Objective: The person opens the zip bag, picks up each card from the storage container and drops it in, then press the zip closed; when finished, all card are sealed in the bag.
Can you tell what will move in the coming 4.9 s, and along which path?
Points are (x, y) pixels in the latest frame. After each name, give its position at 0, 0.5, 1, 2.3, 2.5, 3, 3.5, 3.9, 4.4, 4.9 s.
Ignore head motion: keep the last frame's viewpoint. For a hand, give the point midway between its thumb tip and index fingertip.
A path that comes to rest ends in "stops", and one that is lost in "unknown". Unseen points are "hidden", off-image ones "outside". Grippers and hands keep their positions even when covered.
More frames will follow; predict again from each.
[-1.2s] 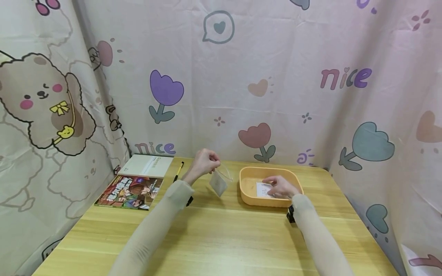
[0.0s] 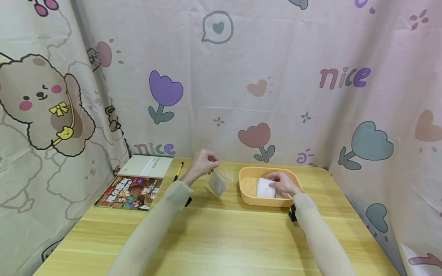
white paper card: (266, 188) (264, 181) (260, 178) (247, 164) (246, 165) (240, 164) (238, 161) (237, 165) (232, 168) (228, 173)
right hand: (264, 184) (266, 174) (264, 171) (253, 161) (252, 160) (246, 157) (244, 157) (243, 160) (237, 163) (233, 167)

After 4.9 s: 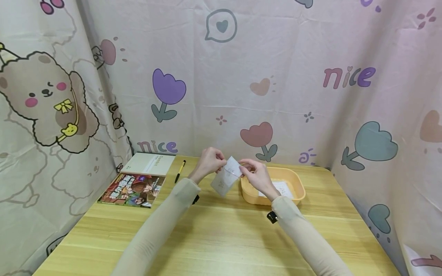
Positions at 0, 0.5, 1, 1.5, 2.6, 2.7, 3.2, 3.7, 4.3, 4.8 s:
white paper card: (230, 172) (227, 176) (224, 179) (220, 181) hidden hidden hidden hidden hidden hidden
right hand: (235, 166) (232, 172) (228, 175) (225, 177) (236, 172) (239, 173) (254, 179) (265, 188) (266, 193) (266, 192)

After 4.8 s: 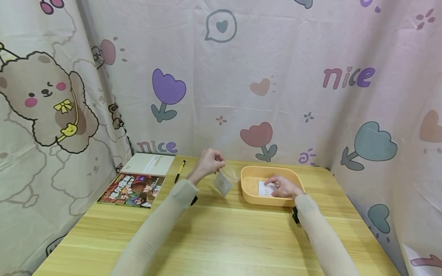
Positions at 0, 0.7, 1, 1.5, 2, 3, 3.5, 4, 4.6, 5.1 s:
white paper card: (267, 189) (269, 187) (267, 184) (263, 178) (256, 170) (246, 159) (242, 164) (237, 167) (231, 172) (229, 176)
right hand: (266, 192) (267, 182) (269, 179) (268, 172) (263, 166) (255, 155) (250, 160) (244, 162) (238, 167) (236, 169)

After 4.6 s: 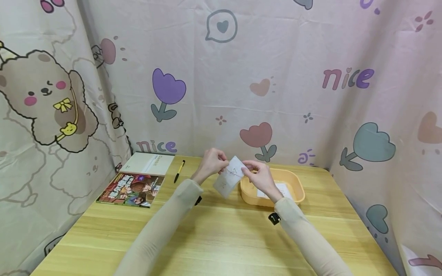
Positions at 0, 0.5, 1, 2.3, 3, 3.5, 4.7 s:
white paper card: (232, 172) (230, 175) (227, 179) (223, 186) hidden hidden hidden
right hand: (238, 167) (236, 169) (231, 174) (239, 172) (261, 184) (265, 193) (265, 188)

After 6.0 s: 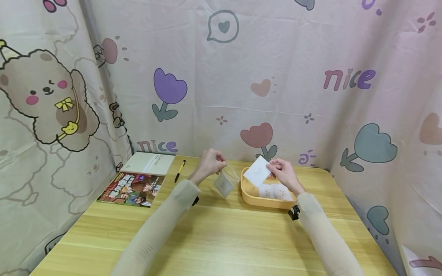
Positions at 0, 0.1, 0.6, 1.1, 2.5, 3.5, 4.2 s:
white paper card: (258, 172) (255, 170) (249, 164) (245, 160) (234, 171) (227, 180) (221, 182)
right hand: (264, 166) (262, 165) (257, 160) (253, 158) (239, 167) (231, 177) (229, 182)

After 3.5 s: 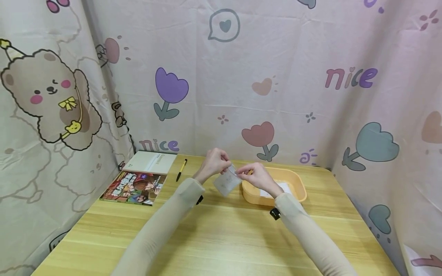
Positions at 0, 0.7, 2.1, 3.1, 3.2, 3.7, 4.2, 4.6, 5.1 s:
white paper card: (264, 193) (264, 193) (264, 193) (264, 193) (264, 193) (269, 188) (269, 187) (268, 183) (265, 174)
right hand: (232, 176) (231, 180) (258, 177) (267, 192) (267, 192) (266, 192) (267, 189) (267, 176) (267, 166)

